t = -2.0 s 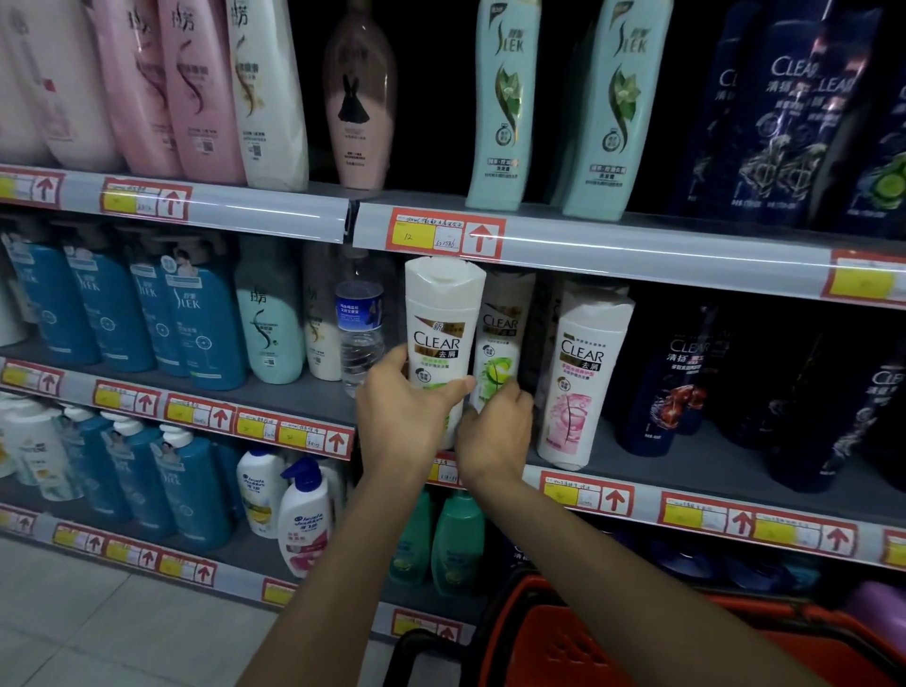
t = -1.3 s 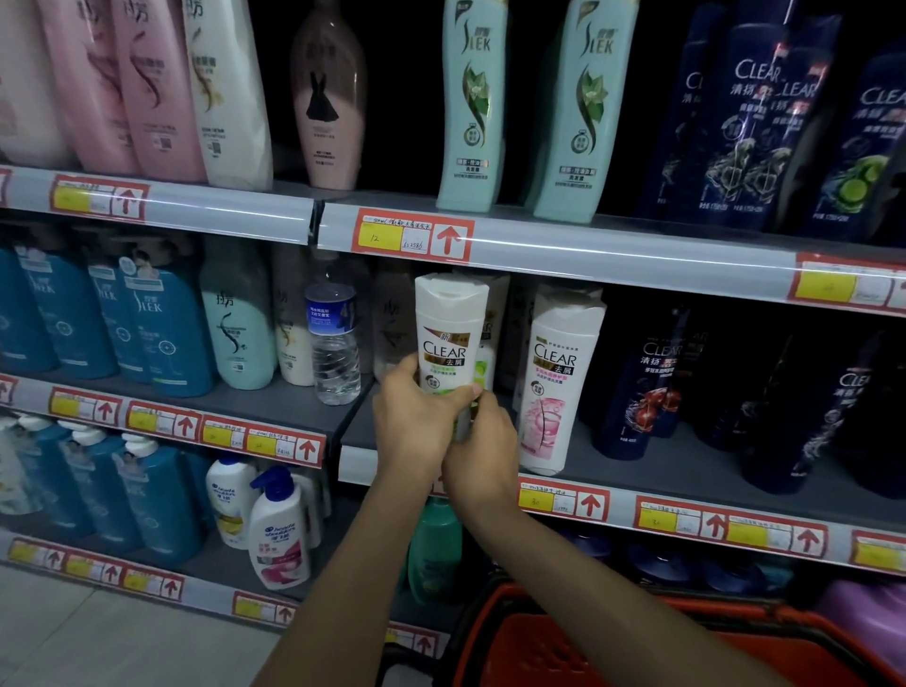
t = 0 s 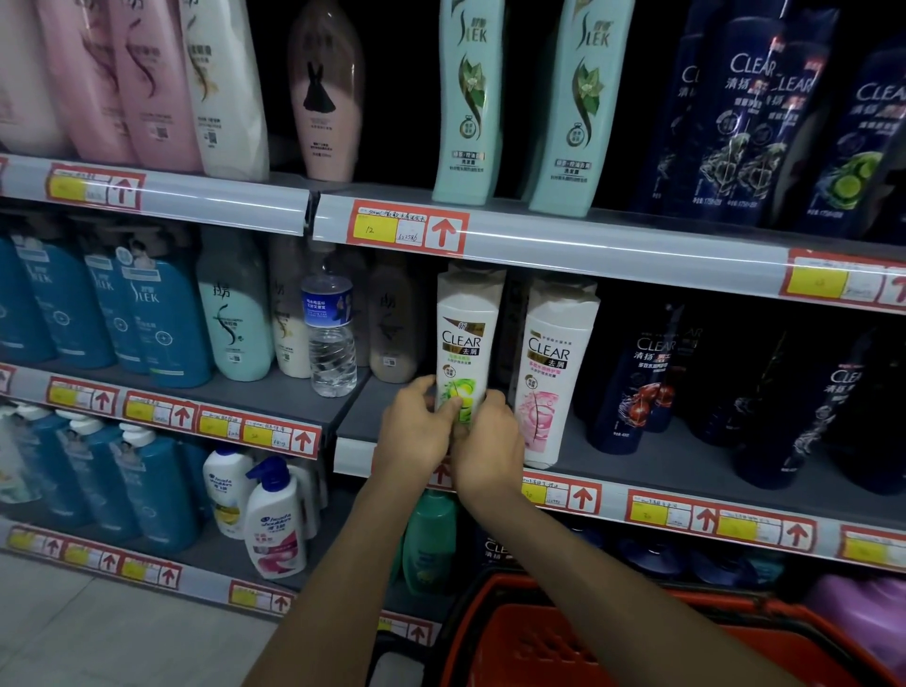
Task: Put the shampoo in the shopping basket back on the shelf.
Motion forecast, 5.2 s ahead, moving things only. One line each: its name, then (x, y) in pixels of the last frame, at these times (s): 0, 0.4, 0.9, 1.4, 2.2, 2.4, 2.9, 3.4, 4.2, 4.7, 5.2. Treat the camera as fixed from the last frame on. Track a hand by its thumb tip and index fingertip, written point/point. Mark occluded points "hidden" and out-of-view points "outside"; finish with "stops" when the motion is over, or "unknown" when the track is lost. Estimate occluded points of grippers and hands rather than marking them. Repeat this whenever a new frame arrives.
white Clear shampoo bottle with pink label: (551, 374) (551, 374) (551, 374) (551, 374) (551, 374) (550, 373) (535, 377) (442, 435) (346, 432) (315, 437) (251, 432)
white Clear shampoo bottle with pink label: hidden hidden hidden hidden hidden hidden (545, 358) (545, 358) (556, 361) (477, 378) (354, 343)
left hand: (457, 396)/(452, 379) (451, 397)/(444, 381) (444, 411)/(438, 390) (432, 415)/(420, 382) (596, 478)/(538, 417) (611, 434)/(540, 387) (598, 399)/(548, 376) (520, 479)/(449, 431) (427, 459)/(345, 426) (392, 467)/(303, 426) (324, 458)/(235, 419)
right hand: (465, 419)/(475, 409) (460, 413)/(476, 408) (455, 418)/(475, 406) (464, 438)/(480, 400) (667, 531)/(685, 425) (720, 557)/(724, 453) (734, 548)/(731, 460) (606, 481)/(613, 434) (536, 400)/(566, 382) (445, 435)/(470, 390) (354, 389)/(382, 362)

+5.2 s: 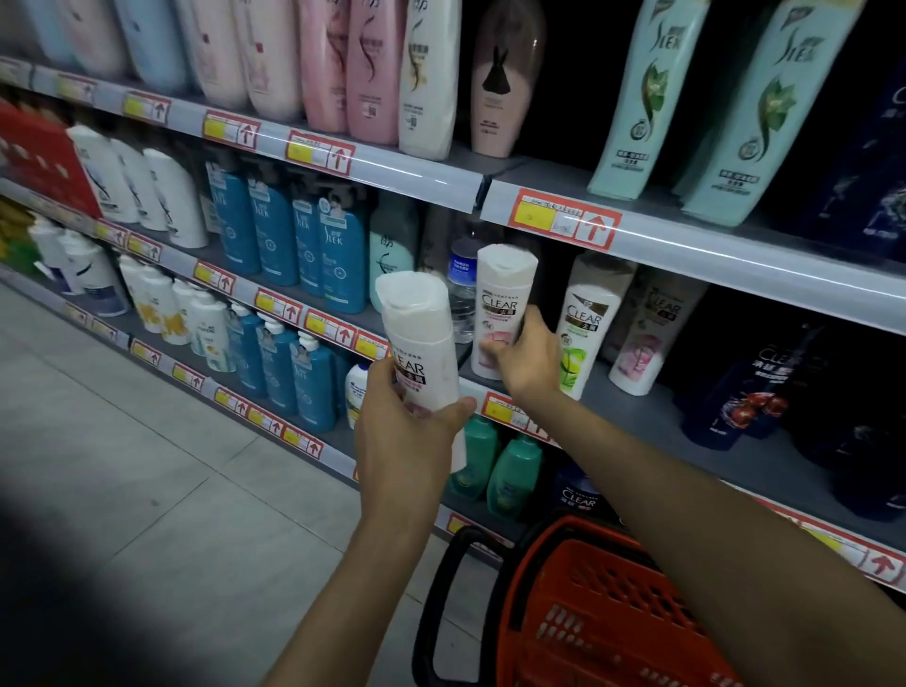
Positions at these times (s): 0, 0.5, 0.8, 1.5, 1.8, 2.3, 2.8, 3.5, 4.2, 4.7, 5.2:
white Clear shampoo bottle with pink label: (423, 365) (444, 358) (477, 375) (550, 371) (555, 374) (552, 376) (554, 379) (587, 411) (655, 398) (687, 355) (660, 347)
white Clear shampoo bottle with pink label: (654, 333) (654, 333) (654, 333) (646, 329) (644, 327) (642, 326) (643, 324) (641, 324) (707, 344) hidden hidden
left hand: (478, 396)/(419, 355) (499, 394)/(442, 355) (534, 410)/(476, 368) (597, 416)/(556, 376) (601, 421)/(563, 381) (601, 422)/(556, 375) (602, 425)/(550, 373) (615, 474)/(583, 429) (700, 452)/(648, 409) (689, 390)/(658, 335) (647, 399)/(645, 384)
right hand: (483, 343)/(509, 324) (484, 352)/(509, 338) (593, 403)/(593, 398) (622, 373)/(648, 379) (621, 373)/(644, 378) (618, 373)/(642, 380) (618, 373)/(641, 379) (621, 378)/(642, 381) (636, 488)/(637, 438) (661, 399)/(665, 364) (635, 387)/(645, 376)

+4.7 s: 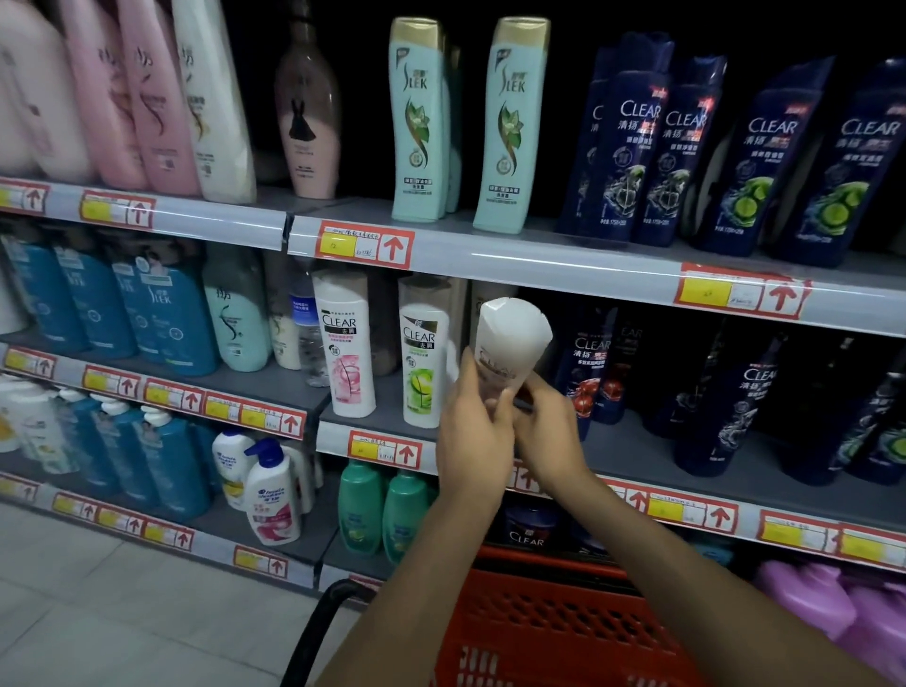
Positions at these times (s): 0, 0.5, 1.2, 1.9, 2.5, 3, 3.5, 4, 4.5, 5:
white Clear shampoo bottle with pink label: (505, 354) (495, 352) (487, 347) (487, 347) (486, 347) (486, 347) (486, 347) (486, 347) (486, 347) hidden
white Clear shampoo bottle with pink label: (345, 343) (345, 343) (345, 343) (345, 343) (345, 343) (346, 337) (333, 344) (361, 374) (473, 363) (482, 365)
left hand: (512, 387)/(478, 340) (493, 405)/(493, 391) (472, 428)/(463, 383) (471, 424)/(463, 384) (397, 435)/(417, 410) (343, 391)/(342, 360) (324, 389)/(318, 371) (363, 414)/(357, 388) (468, 401)/(453, 382) (465, 399)/(462, 388)
right hand: (499, 401)/(496, 368) (485, 396)/(495, 384) (489, 405)/(502, 396) (488, 403)/(500, 395) (461, 432)/(458, 404) (352, 386)/(372, 373) (328, 394)/(356, 368) (384, 422)/(388, 389) (471, 419)/(482, 378) (468, 411)/(484, 388)

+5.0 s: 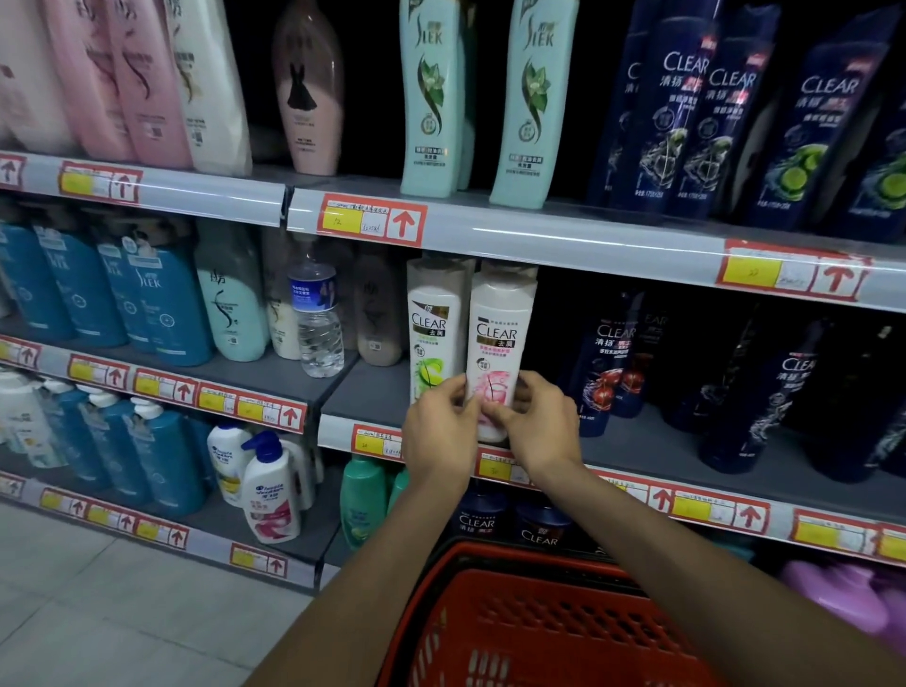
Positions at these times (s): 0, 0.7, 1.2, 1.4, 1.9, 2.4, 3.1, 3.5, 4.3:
dark blue Clear bottle with red graphic: (604, 363) (604, 363) (604, 363) (604, 361) (577, 360) (582, 362) (573, 359) (573, 359) (558, 359)
left hand: (479, 390)/(475, 379) (472, 412)/(474, 371) (584, 430)/(562, 394) (618, 414)/(558, 370) (597, 409)/(572, 391) (597, 416)/(577, 392) (591, 414)/(578, 392) (592, 414)/(579, 389) (587, 412)/(567, 387)
right hand: (481, 403)/(497, 379) (484, 399)/(508, 383) (613, 430)/(625, 401) (626, 413)/(644, 402) (631, 396)/(640, 404) (632, 393)/(636, 402) (631, 421)/(629, 384) (625, 426)/(626, 384) (578, 385)/(599, 402)

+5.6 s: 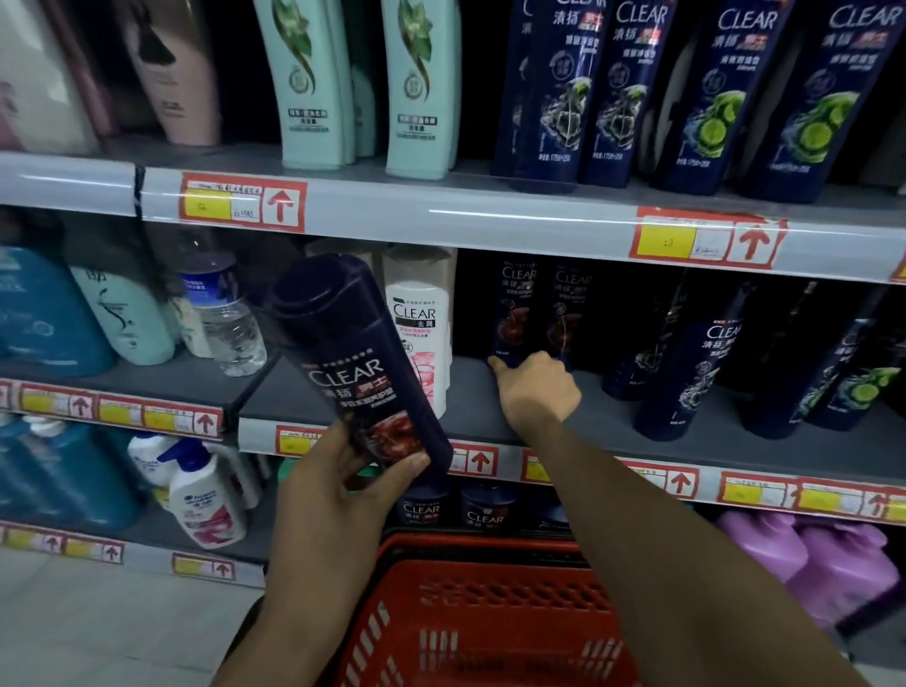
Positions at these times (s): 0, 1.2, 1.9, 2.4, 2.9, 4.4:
dark blue Clear bottle with red graphic: (361, 373) (514, 347) (517, 321) (512, 317) (531, 317) (531, 317)
dark blue Clear bottle with silver graphic: (697, 360) (697, 360) (697, 360) (697, 360) (697, 360) (657, 367)
left hand: (422, 466)/(407, 427) (516, 412)/(503, 381) (493, 393)/(493, 371) (507, 398)/(499, 368) (536, 412)/(508, 368) (687, 420)/(661, 375)
right hand: (494, 356)/(526, 379) (516, 412)/(510, 392) (534, 386)/(527, 366) (524, 400)/(522, 358) (550, 416)/(560, 358) (696, 447)/(706, 411)

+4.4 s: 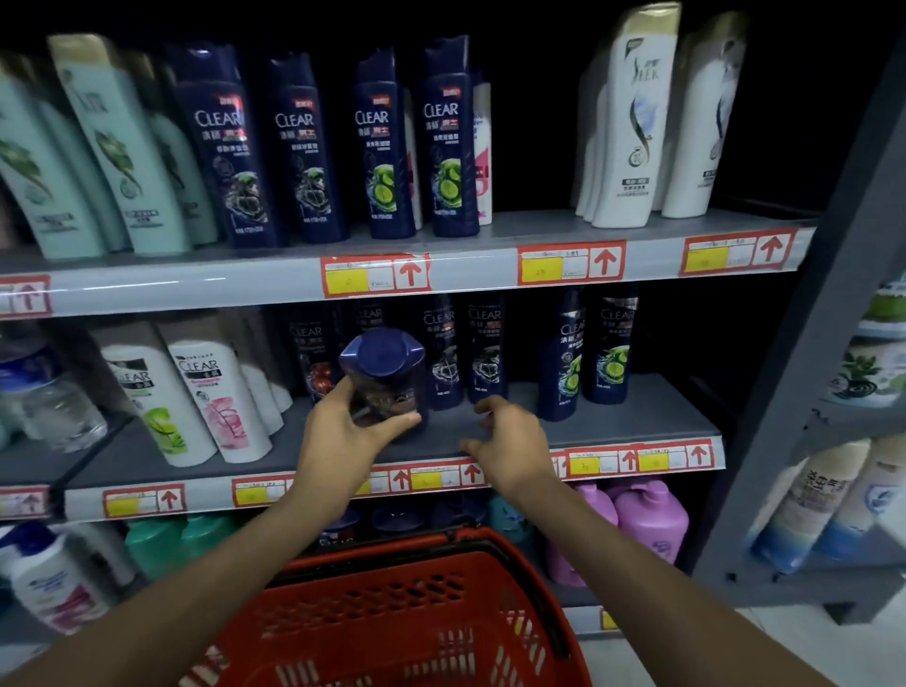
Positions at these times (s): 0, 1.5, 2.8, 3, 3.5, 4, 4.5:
dark blue Clear bottle with silver graphic: (385, 378) (279, 418) (351, 382) (423, 375) (439, 365) (437, 355) (431, 354)
dark blue Clear bottle with silver graphic: (440, 351) (426, 342) (420, 343) hidden hidden hidden hidden
left hand: (419, 418)/(393, 384) (325, 447)/(307, 419) (389, 413)/(371, 385) (439, 400)/(424, 370) (437, 409)/(434, 404) (432, 395)/(427, 399) (430, 400)/(414, 397)
right hand: (465, 440)/(478, 407) (439, 388)/(458, 395) (482, 394)/(491, 373) (452, 431)/(445, 399) (448, 423)/(457, 407) (448, 404)/(458, 404) (445, 403)/(456, 398)

